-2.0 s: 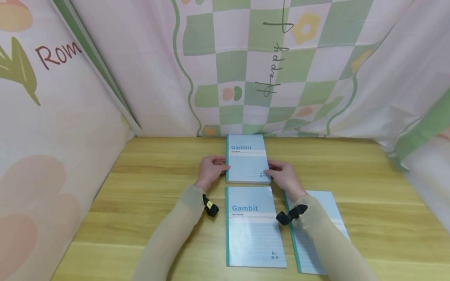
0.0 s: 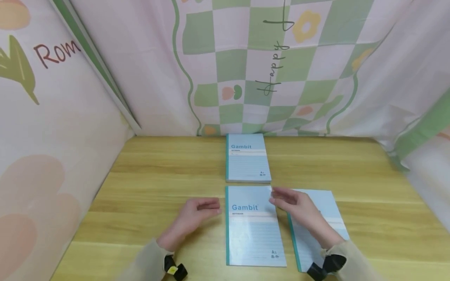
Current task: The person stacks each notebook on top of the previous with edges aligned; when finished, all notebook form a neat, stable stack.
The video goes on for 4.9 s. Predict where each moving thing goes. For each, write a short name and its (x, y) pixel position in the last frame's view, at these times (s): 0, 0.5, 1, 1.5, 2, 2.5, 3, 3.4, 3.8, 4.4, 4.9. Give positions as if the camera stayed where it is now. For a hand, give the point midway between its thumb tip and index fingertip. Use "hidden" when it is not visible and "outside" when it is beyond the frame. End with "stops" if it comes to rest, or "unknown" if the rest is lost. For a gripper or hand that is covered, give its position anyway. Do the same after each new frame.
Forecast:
left hand: (230, 204) (234, 217) (236, 216) (235, 213) (236, 211) (236, 211) (237, 208) (240, 210) (242, 213) (241, 211) (239, 206)
right hand: (281, 192) (283, 200) (284, 203) (284, 203) (285, 203) (286, 203) (286, 203) (286, 203) (286, 203) (285, 201) (285, 207)

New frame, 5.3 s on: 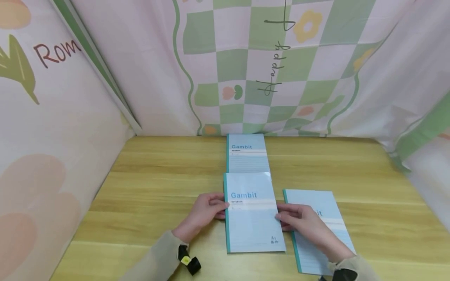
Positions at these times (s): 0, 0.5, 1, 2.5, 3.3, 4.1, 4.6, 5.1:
light blue Gambit notebook: (253, 210) (253, 205) (255, 199) (252, 174) (249, 162) (249, 155) stops
left hand: (237, 200) (237, 195) (238, 197) (237, 177) (236, 166) (237, 158) stops
right hand: (285, 209) (286, 206) (288, 200) (284, 181) (280, 169) (279, 161) stops

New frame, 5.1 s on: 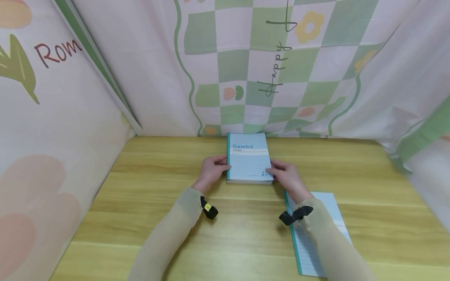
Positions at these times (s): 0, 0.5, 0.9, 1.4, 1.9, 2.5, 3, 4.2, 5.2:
left hand: (238, 161) (238, 162) (237, 162) (236, 156) (244, 162) (255, 192) (272, 215) (300, 230) (301, 226)
right hand: (277, 163) (277, 164) (277, 165) (283, 160) (294, 162) (316, 181) (334, 190) unknown

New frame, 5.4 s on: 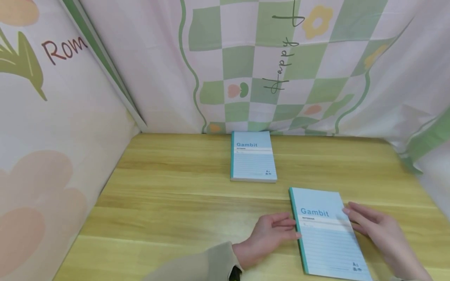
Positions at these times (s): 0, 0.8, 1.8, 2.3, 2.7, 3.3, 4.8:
light blue Gambit notebook: (328, 231) (331, 234) (324, 230) (309, 220) (298, 212) (286, 201) (276, 179)
left hand: (305, 223) (307, 223) (303, 216) (291, 206) (281, 198) (272, 187) (260, 191)
right hand: (359, 207) (358, 207) (349, 205) (340, 208) (331, 212) (320, 211) (310, 184)

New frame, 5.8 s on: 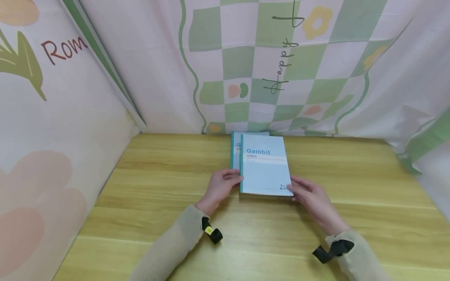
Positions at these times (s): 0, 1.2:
light blue Gambit notebook: (265, 164) (253, 154)
left hand: (251, 174) (241, 163)
right hand: (298, 180) (283, 166)

